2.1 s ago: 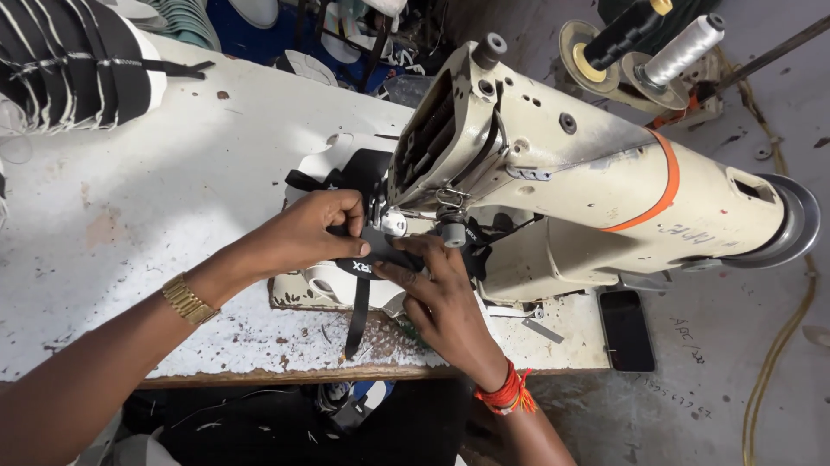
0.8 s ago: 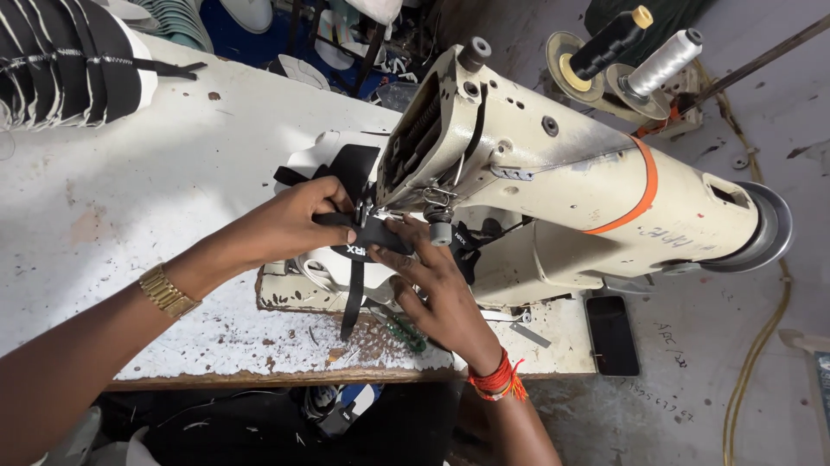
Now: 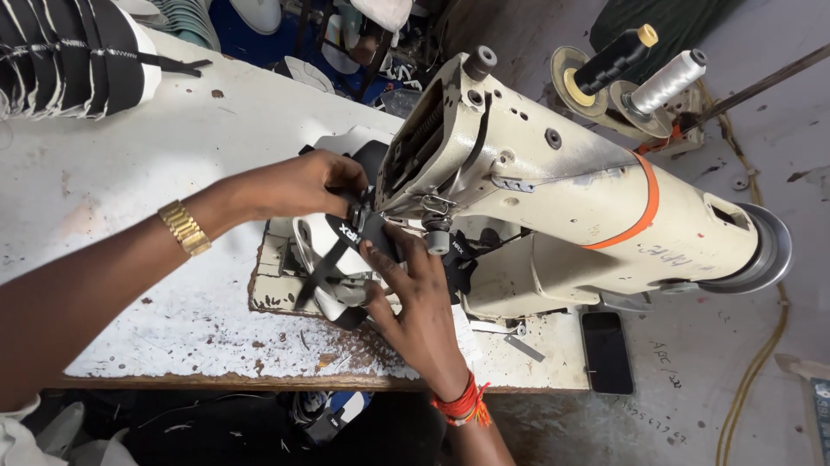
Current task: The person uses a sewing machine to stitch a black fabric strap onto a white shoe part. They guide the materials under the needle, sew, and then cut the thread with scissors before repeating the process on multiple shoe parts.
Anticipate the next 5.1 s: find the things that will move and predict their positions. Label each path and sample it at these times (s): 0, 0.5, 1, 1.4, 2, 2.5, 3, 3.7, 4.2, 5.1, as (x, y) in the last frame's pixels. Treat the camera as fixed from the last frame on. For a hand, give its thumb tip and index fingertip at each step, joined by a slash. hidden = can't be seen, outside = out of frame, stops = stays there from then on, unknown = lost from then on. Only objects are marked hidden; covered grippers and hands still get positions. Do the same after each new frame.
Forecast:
black and white shoe upper with strap: (344, 252) (337, 248) (333, 242) (330, 240) (344, 238) (334, 241) (324, 249) (350, 276) (352, 271) (350, 262)
green thread snips: (399, 329) (399, 329) (399, 329) (399, 329) (399, 329) (399, 329) (399, 329) hidden hidden (433, 351)
left hand: (355, 216)/(364, 207) (352, 205)/(363, 202) (369, 205)/(359, 185) (367, 200)/(357, 187) (356, 192)/(363, 187) (348, 187)/(354, 178) (348, 207)/(363, 181) (355, 244)/(356, 215) (357, 243)/(354, 216) (319, 324)/(302, 301)
right hand: (375, 290)/(365, 243) (341, 287)/(356, 241) (332, 276)/(353, 233) (344, 267)/(353, 224) (370, 276)/(373, 235) (372, 278)/(369, 233) (392, 268)/(375, 230) (394, 293)/(369, 255) (408, 327)/(409, 311) (426, 363)/(436, 355)

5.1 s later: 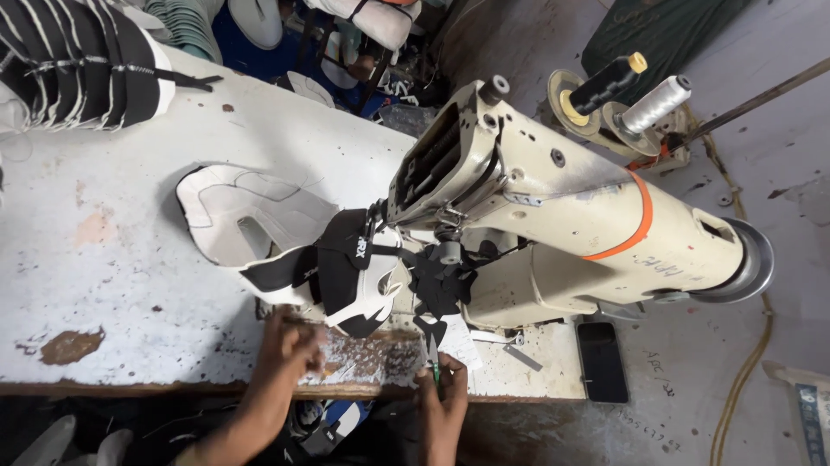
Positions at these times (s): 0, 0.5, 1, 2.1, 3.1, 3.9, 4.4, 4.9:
black and white shoe upper with strap: (359, 272) (359, 272) (359, 272) (372, 273) (362, 276) (368, 280) (380, 278) (383, 278)
black and white shoe upper with strap: (253, 230) (274, 236) (276, 230) hidden hidden hidden hidden hidden
green thread snips: (433, 359) (377, 339) hidden hidden (429, 371) stops
left hand: (323, 332)/(305, 311) (276, 257)/(270, 241) (279, 264)/(269, 245) (365, 267)/(364, 237) (361, 247)/(370, 232) (363, 247)/(369, 234) (367, 245)/(368, 232) (370, 249)/(371, 234)
right hand: (426, 371)/(436, 363) (377, 362)/(395, 334) (338, 299)/(347, 292) (431, 258)/(415, 248) (380, 257)/(385, 250) (388, 247)/(390, 243) (420, 226)/(410, 239) (401, 240)/(405, 238)

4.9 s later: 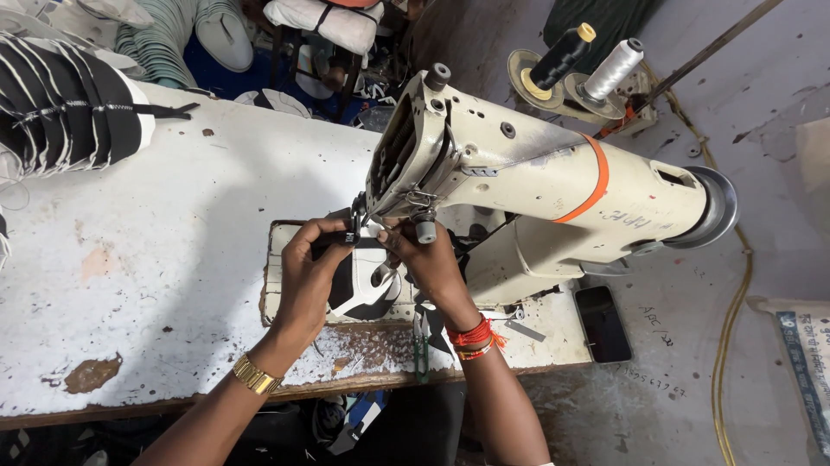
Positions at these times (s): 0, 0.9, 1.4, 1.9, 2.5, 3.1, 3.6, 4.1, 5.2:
black and white shoe upper with strap: (362, 269) (362, 270) (360, 270) (359, 271) (358, 271) (354, 267) (349, 267) (350, 263) (338, 251)
left hand: (352, 246)/(351, 231) (349, 242)/(352, 234) (346, 243)/(350, 233) (348, 245)/(349, 236) (343, 247)/(346, 238) (345, 235)/(349, 228) (341, 233)/(344, 223) (336, 224)/(343, 215) (331, 208)/(339, 198)
right hand: (381, 234)/(386, 232) (384, 237)/(386, 232) (385, 239)/(381, 226) (379, 237)/(378, 234) (381, 238)/(378, 229) (380, 243)/(373, 228) (374, 241)/(368, 226) (380, 239)/(373, 230) (353, 266)/(351, 243)

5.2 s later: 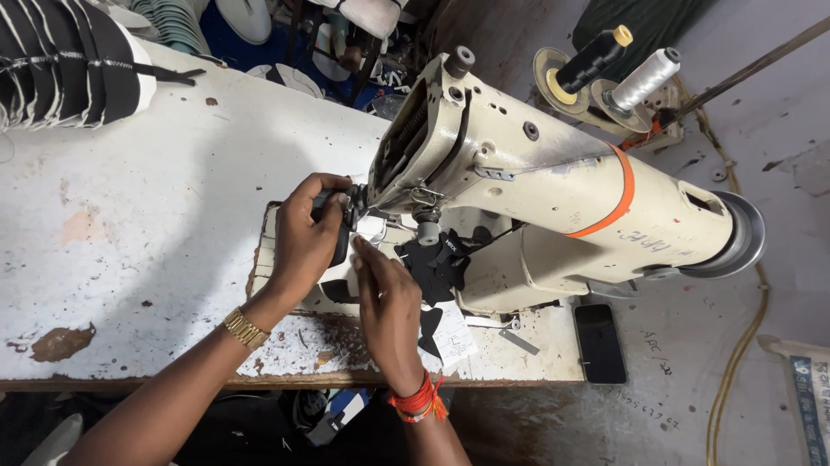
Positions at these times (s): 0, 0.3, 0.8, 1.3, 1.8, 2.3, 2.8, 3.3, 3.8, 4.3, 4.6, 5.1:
black and white shoe upper with strap: (344, 246) (347, 246) (345, 247) (327, 235) (330, 244) (328, 249) (332, 252) (338, 252) (338, 239) (339, 221) (338, 216) (338, 207)
left hand: (341, 198)/(351, 189) (339, 196)/(345, 183) (336, 197)/(344, 181) (305, 267)/(317, 241) (323, 229)/(320, 190) (324, 234)/(320, 202) (321, 244)/(307, 221) (323, 252)/(308, 216) (325, 226)/(321, 192) (327, 190)/(337, 174) (330, 182)/(349, 168) (332, 177)/(339, 159)
right hand: (358, 263)/(358, 238) (368, 260)/(363, 234) (369, 253)/(364, 229) (367, 281)/(376, 242) (367, 272)/(366, 244) (371, 270)/(366, 240) (379, 257)/(369, 229) (388, 260)/(371, 222) (391, 261)/(376, 218) (382, 272)/(373, 227) (376, 271)/(372, 225) (374, 271)/(372, 224)

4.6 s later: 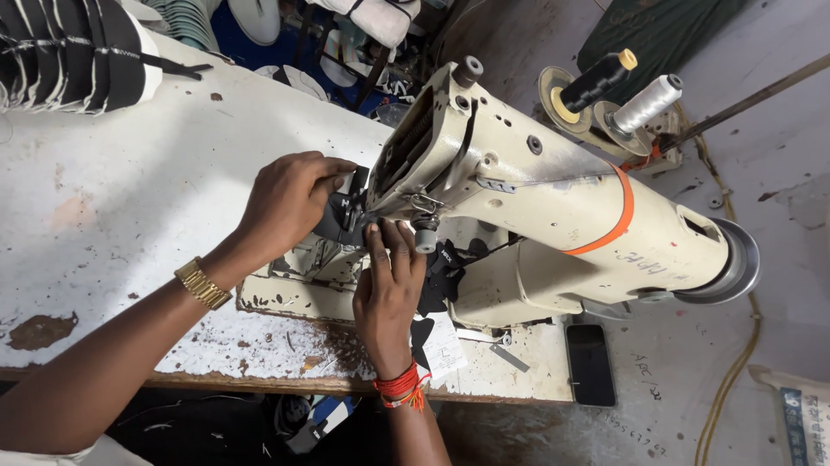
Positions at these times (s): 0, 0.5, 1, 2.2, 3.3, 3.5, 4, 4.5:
black and white shoe upper with strap: (340, 214) (340, 205) (339, 181) stops
black and white shoe upper with strap: hidden hidden outside (277, 289) (267, 290) (260, 302) (250, 297) (253, 296)
black HRX logo patch: hidden hidden hidden hidden (364, 344) (286, 376) (281, 360) (277, 357)
left hand: (333, 179)/(353, 167) (335, 175)/(343, 158) outside (287, 347)/(279, 328) (284, 327)/(280, 303) (273, 329)/(279, 309) (274, 349)/(280, 312) (281, 335)/(282, 311)
right hand: (375, 271)/(373, 224) (373, 271)/(373, 223) (332, 357)/(341, 315) (320, 344)/(324, 327) (393, 353)/(387, 339) (316, 368)/(314, 356) (307, 355)/(310, 353) (304, 355)/(308, 354)

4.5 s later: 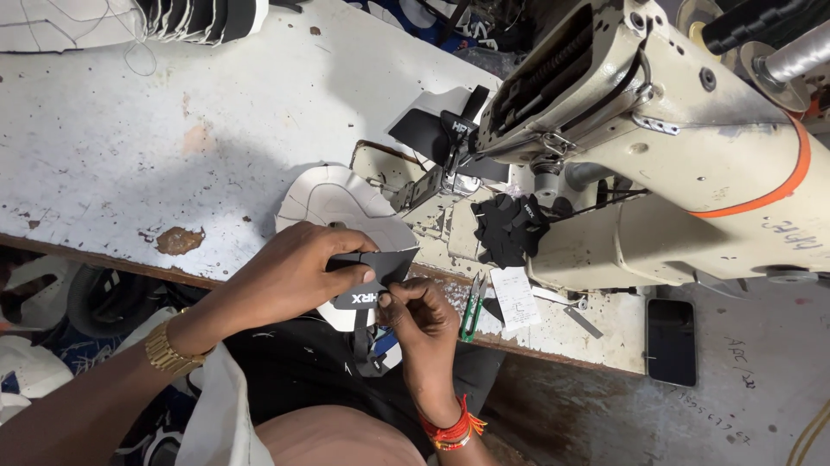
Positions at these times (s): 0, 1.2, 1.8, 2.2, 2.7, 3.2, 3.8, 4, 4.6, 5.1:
black and white shoe upper with strap: (345, 233) (394, 299) (437, 209) (435, 207) (436, 205) (432, 205) (429, 195) (424, 193) (419, 188) (416, 185)
black HRX logo patch: (362, 296) (402, 299) (447, 202) (445, 199) (448, 193) (445, 192) (442, 171) (439, 167) (439, 163) (430, 165)
left hand: (371, 275)/(371, 253) (411, 282)/(406, 241) (454, 193)/(436, 175) (450, 189)/(437, 171) (442, 181)/(449, 151) (438, 178)/(447, 159) (438, 157)/(454, 150) (437, 158)/(446, 145) (450, 156)/(446, 139) (434, 154)/(443, 148)
right hand: (385, 299)/(389, 298) (445, 344)/(417, 305) (489, 255)/(462, 209) (486, 246)/(462, 202) (488, 244)/(463, 200) (483, 245)/(462, 197) (447, 237)/(453, 186) (428, 238)/(446, 184) (416, 224)/(441, 180) (440, 235)/(448, 197)

